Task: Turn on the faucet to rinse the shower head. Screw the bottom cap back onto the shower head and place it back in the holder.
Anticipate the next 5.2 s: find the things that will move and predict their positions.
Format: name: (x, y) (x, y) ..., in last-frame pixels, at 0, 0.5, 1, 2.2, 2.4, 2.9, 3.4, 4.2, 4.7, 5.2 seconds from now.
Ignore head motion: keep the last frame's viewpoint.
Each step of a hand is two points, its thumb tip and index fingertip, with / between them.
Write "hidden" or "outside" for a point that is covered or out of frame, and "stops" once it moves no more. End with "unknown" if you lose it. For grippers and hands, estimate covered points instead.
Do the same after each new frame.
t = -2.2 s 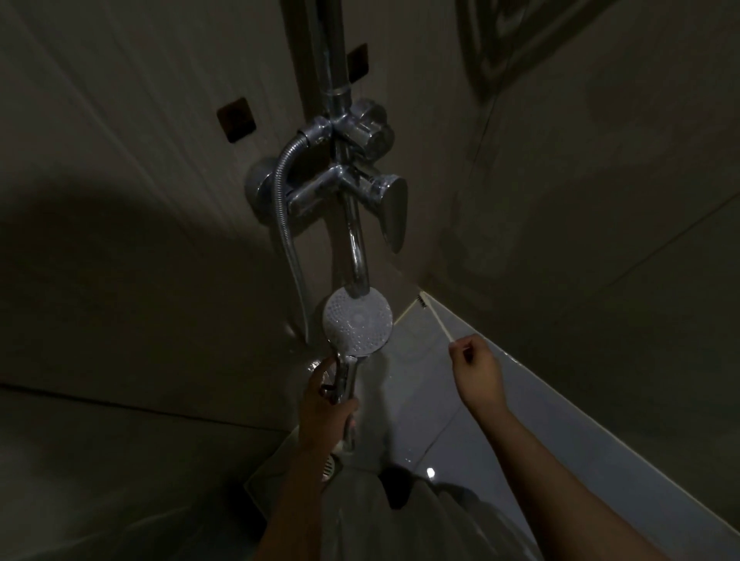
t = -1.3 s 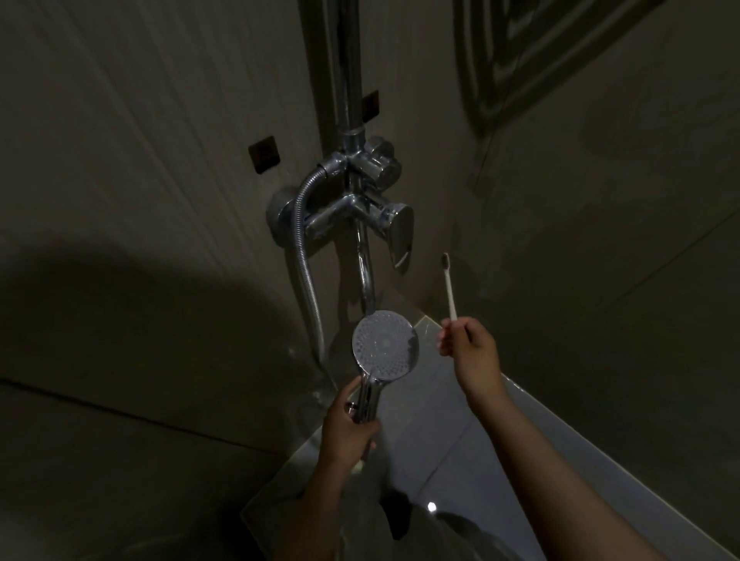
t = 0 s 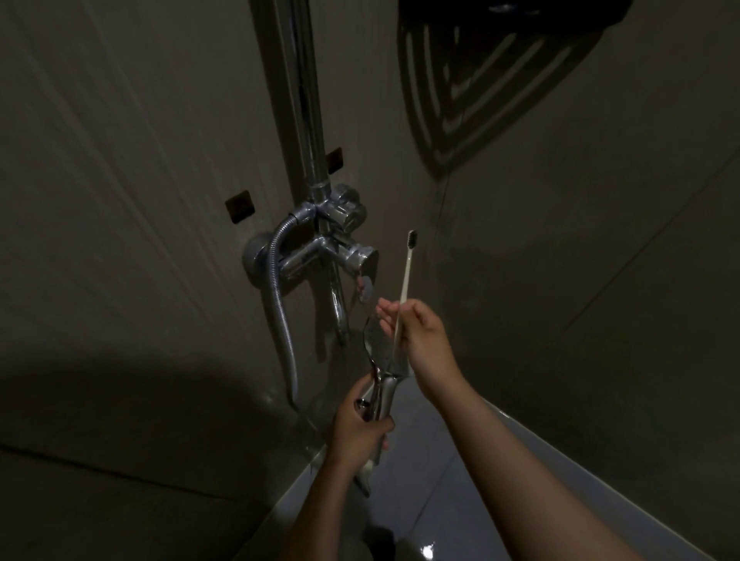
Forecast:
chrome handheld shower head: (386, 363) (442, 335) outside outside outside outside outside outside outside outside
white toothbrush with black bristles: (405, 291) (556, 317) outside outside outside outside outside outside outside outside
flexible metal shower hose: (291, 387) (306, 412) (436, 497) outside outside outside outside outside (408, 459) (461, 526)
left hand: (393, 425)/(374, 375) (442, 409)/(421, 348) (724, 437)/(717, 353) outside outside outside outside outside outside outside
right hand: (400, 305)/(389, 312) (542, 337)/(525, 338) outside outside outside outside outside outside outside outside

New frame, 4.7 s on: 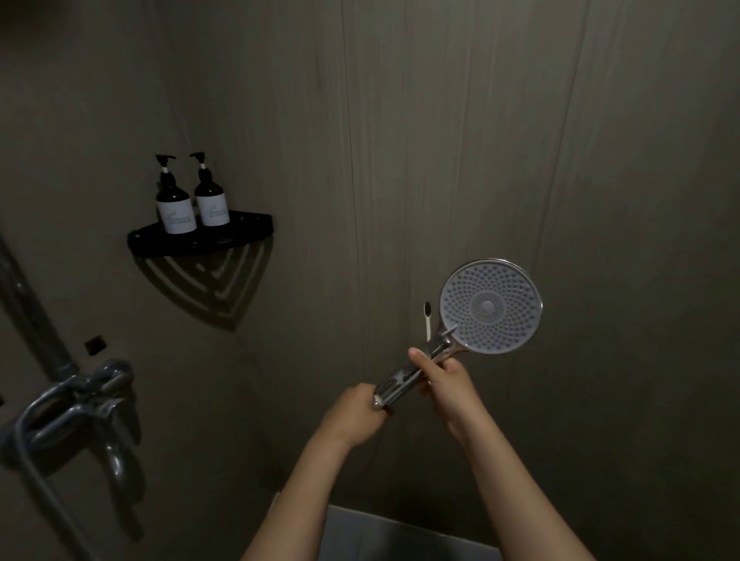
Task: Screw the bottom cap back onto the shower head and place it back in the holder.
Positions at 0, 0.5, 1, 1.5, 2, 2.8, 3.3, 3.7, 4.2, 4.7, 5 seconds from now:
chrome handheld shower head: (462, 330) (456, 346) (454, 362) (456, 361) (471, 375) (478, 371) (481, 371) (479, 375) (484, 377) (482, 375) (490, 379)
white toothbrush with black bristles: (429, 333) (428, 333) (424, 369) (425, 367) (443, 379) (446, 375) (447, 372) (447, 376) (450, 377) (451, 377) (457, 378)
flexible metal shower hose: (52, 509) (70, 527) (61, 541) (87, 541) (80, 548) (81, 556) (87, 553) outside outside outside outside
left hand: (389, 408)/(393, 409) (390, 432)/(387, 439) (381, 453)/(381, 463) (381, 454)/(374, 457) (382, 448)/(382, 449) (385, 442)/(384, 458) (391, 454)/(377, 444) (382, 428)/(383, 466) (390, 452)/(377, 435) (387, 454)/(387, 444) (392, 457)/(378, 415)
right hand: (409, 349)/(410, 358) (408, 371)/(409, 378) (404, 388)/(407, 396) (405, 386)/(406, 393) (423, 392)/(432, 403) (426, 387)/(437, 401) (428, 383)/(436, 397) (428, 388)/(435, 398) (431, 386)/(434, 398) stops

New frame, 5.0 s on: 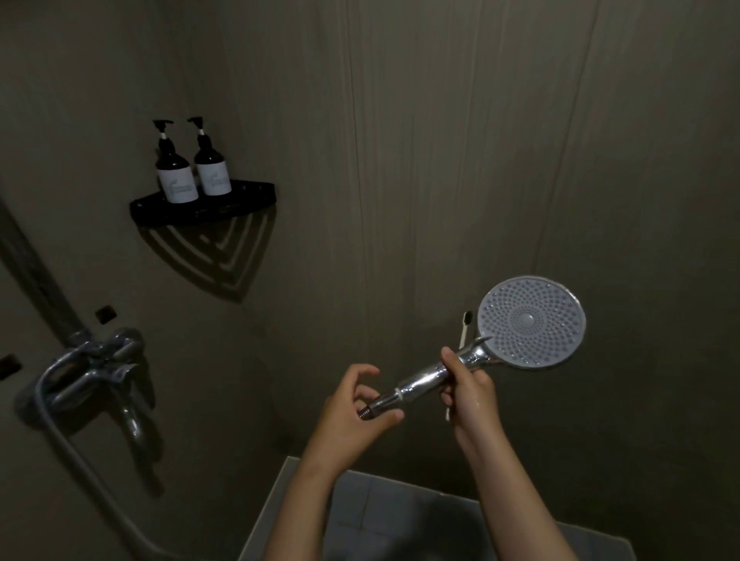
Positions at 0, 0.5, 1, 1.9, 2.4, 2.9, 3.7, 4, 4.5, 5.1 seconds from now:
chrome handheld shower head: (496, 341) (504, 351) (506, 356) (500, 347) (497, 347) (497, 346) (496, 334) (506, 334) (498, 334) (508, 330)
white toothbrush with black bristles: (462, 340) (470, 352) (473, 356) (465, 348) (460, 348) (459, 344) (454, 337) (465, 334) (456, 336) (471, 330)
flexible metal shower hose: (121, 520) (148, 551) (155, 550) (150, 554) (148, 555) (151, 553) (156, 547) (147, 555) (159, 542) (148, 558)
left hand: (399, 415)/(385, 376) (397, 417)/(399, 378) (391, 403)/(405, 411) (395, 418)/(397, 417) (394, 403)/(399, 415) (396, 418)/(395, 422) (392, 402)/(401, 428) (401, 400)/(398, 413) (397, 405)/(406, 419) (410, 398)/(405, 401)
right hand: (441, 350)/(444, 360) (449, 359)/(451, 369) (452, 363)/(456, 375) (446, 357)/(450, 367) (442, 358)/(444, 365) (440, 356)/(446, 366) (439, 346)/(439, 352) (447, 344)/(454, 356) (442, 347)/(443, 355) (451, 337)/(459, 351)

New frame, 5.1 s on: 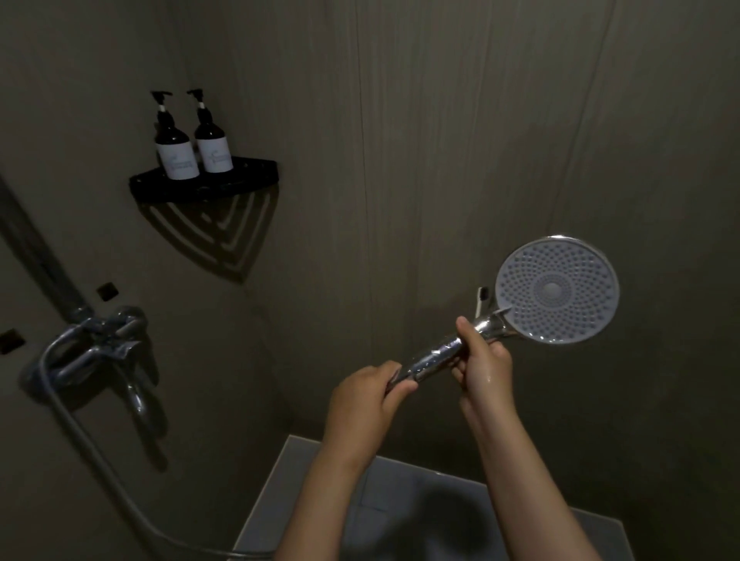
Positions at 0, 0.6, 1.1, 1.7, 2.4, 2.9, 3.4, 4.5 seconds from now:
chrome handheld shower head: (516, 312) (509, 304) (521, 304) (537, 313) (496, 319) (414, 290) (305, 289) (276, 316)
white toothbrush with black bristles: (478, 312) (463, 305) (486, 301) (506, 308) (464, 310) (387, 314) (279, 313) (258, 323)
flexible metal shower hose: (153, 529) (170, 517) (165, 529) (186, 535) (216, 550) (193, 531) (125, 487) (155, 499)
left hand: (414, 379)/(408, 382) (405, 382)/(419, 406) (419, 386)/(410, 406) (442, 402)/(434, 392) (444, 409)/(437, 390) (378, 383)/(385, 377) (274, 363)/(282, 359) (115, 351)/(132, 361)
right hand: (457, 319)/(465, 333) (451, 317)/(447, 329) (461, 314)/(467, 323) (480, 323)/(489, 334) (446, 341)/(445, 352) (375, 328)/(377, 337) (268, 333)/(274, 342) (253, 356)/(252, 359)

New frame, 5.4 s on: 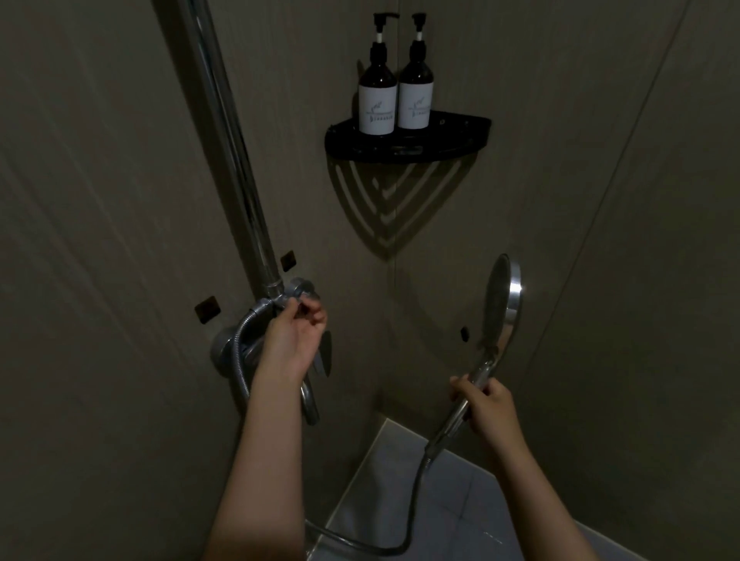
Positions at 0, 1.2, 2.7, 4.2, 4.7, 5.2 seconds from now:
chrome handheld shower head: (496, 335) (488, 324) (462, 326) (469, 328) (501, 349) (517, 360)
white toothbrush with black bristles: (466, 337) (456, 327) (430, 326) (439, 329) (471, 351) (486, 361)
flexible metal shower hose: (341, 539) (345, 526) (354, 536) (337, 530) (352, 538) (363, 560)
left hand: (299, 299)/(304, 294) (297, 317)/(312, 298) (301, 293)/(313, 294) (273, 326)/(290, 320) (303, 363)/(314, 365) (316, 364)/(321, 360)
right hand: (452, 377)/(454, 380) (446, 366)/(449, 371) (422, 368)/(425, 372) (430, 369)/(431, 374) (460, 389)/(463, 396) (475, 399)/(478, 407)

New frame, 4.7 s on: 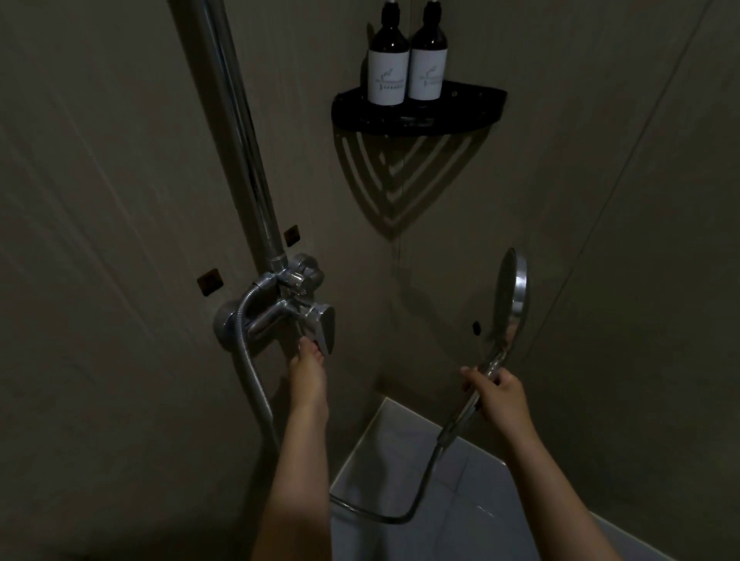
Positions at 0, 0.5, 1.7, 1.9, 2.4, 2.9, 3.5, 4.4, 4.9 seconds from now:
chrome handheld shower head: (506, 330) (523, 341) (534, 335) (537, 336) (542, 341) (554, 345) (564, 349) (570, 359) (601, 365)
white toothbrush with black bristles: (476, 331) (491, 341) (509, 337) (512, 338) (516, 343) (526, 347) (535, 350) (540, 359) (572, 368)
flexible metal shower hose: (353, 508) (363, 529) (365, 523) (365, 525) (364, 525) (361, 530) (368, 527) (374, 548) outside
left hand: (306, 339)/(317, 341) (319, 340)/(324, 336) (319, 340)/(333, 340) (321, 341)/(333, 345) (323, 341)/(334, 338) (325, 342)/(341, 341) (321, 336)/(341, 333) (319, 351)/(327, 349) (355, 389)/(376, 377)
right hand: (463, 368)/(467, 375) (478, 378)/(481, 386) (488, 368)/(494, 385) (489, 370)/(495, 384) (492, 375)/(498, 387) (499, 375)/(506, 392) (510, 384)/(516, 397) (516, 396)/(523, 406) (551, 413)/(560, 424)

